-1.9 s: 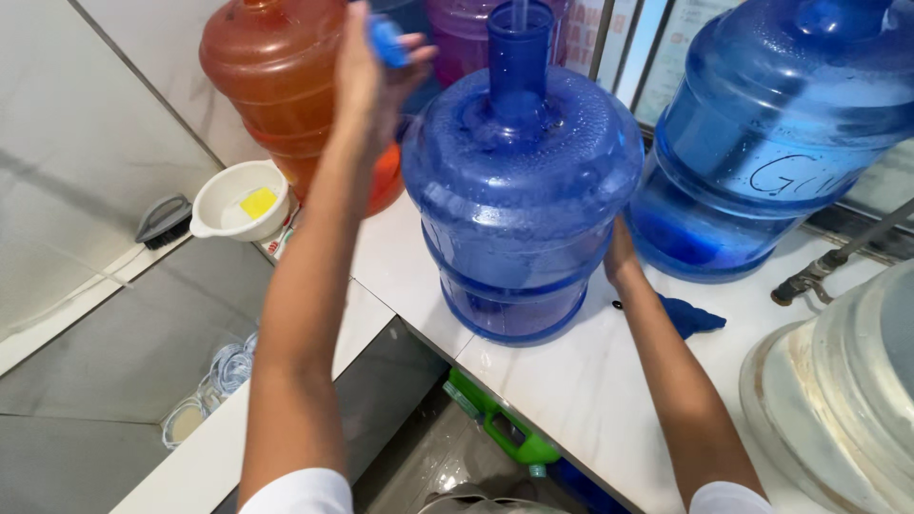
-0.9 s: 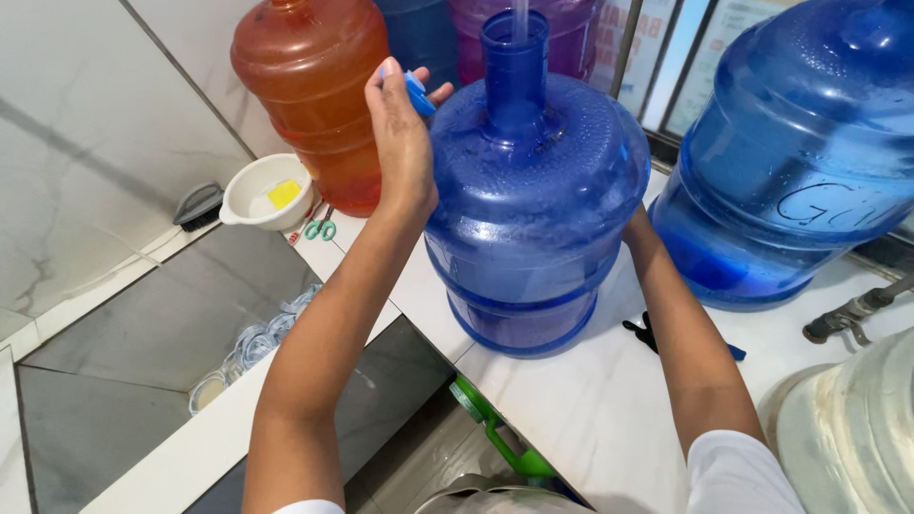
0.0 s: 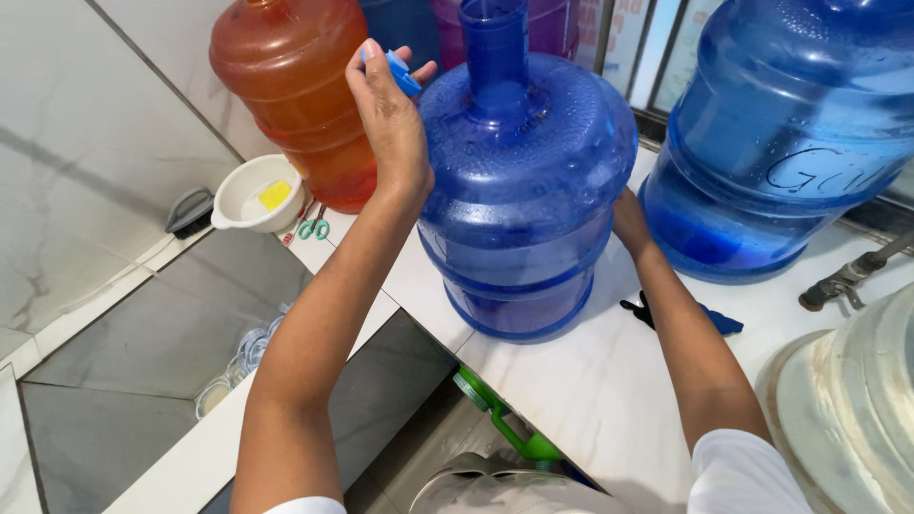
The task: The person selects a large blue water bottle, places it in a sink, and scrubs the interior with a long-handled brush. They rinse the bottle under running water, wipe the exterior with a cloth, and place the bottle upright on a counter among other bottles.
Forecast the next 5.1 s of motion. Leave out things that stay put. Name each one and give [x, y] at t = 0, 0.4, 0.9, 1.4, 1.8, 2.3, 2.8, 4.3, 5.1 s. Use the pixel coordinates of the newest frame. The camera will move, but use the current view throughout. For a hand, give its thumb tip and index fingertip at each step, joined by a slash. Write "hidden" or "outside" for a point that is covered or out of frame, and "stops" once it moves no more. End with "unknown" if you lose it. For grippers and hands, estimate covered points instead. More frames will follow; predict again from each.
small blue bottle cap: [400, 73] [391, 80] [329, 142] [312, 215] [309, 257] [364, 247] [356, 196] [252, 257] [306, 197]
blue and black wiping cloth: [714, 320] [714, 320] [732, 259] [345, 205] [410, 305] [422, 262] [488, 317] hidden [680, 309]
left hand: [366, 55]/[380, 42] [353, 65]/[369, 50] [288, 135]/[322, 121] [274, 209]/[308, 194] [278, 247]/[314, 236] [332, 238]/[364, 232] [320, 188]/[355, 180] [211, 255]/[246, 242] [268, 189]/[298, 185]
right hand: [594, 183]/[595, 174] [618, 217]/[633, 206] [739, 251]/[752, 216] [433, 209]/[425, 157] [514, 288]/[503, 254] [474, 289]/[462, 254] [519, 340]/[493, 321] [599, 169]/[590, 146] [611, 166]/[602, 142]

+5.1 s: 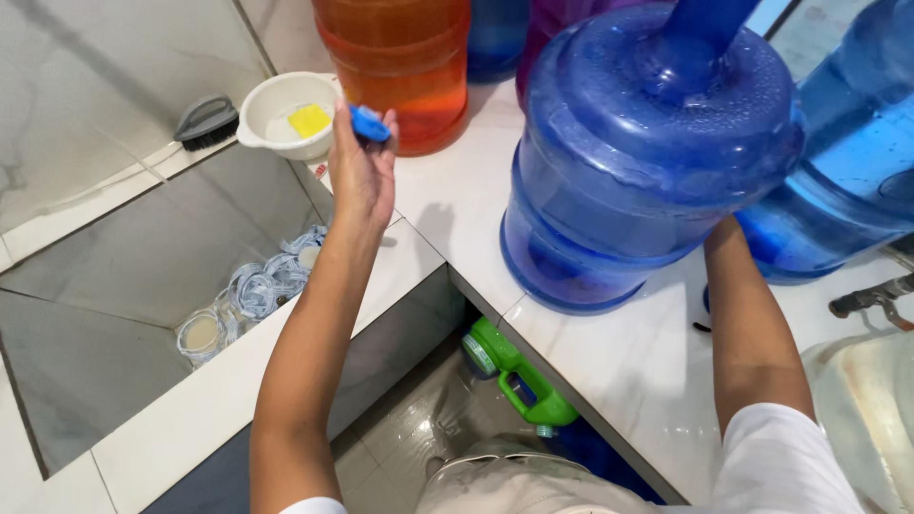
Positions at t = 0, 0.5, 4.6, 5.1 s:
small blue bottle cap: [368, 124] [507, 5] hidden hidden
left hand: [333, 107]/[359, 109] outside unknown
right hand: [681, 150]/[673, 124] [671, 159]/[662, 135] [745, 115]/[724, 124] unknown

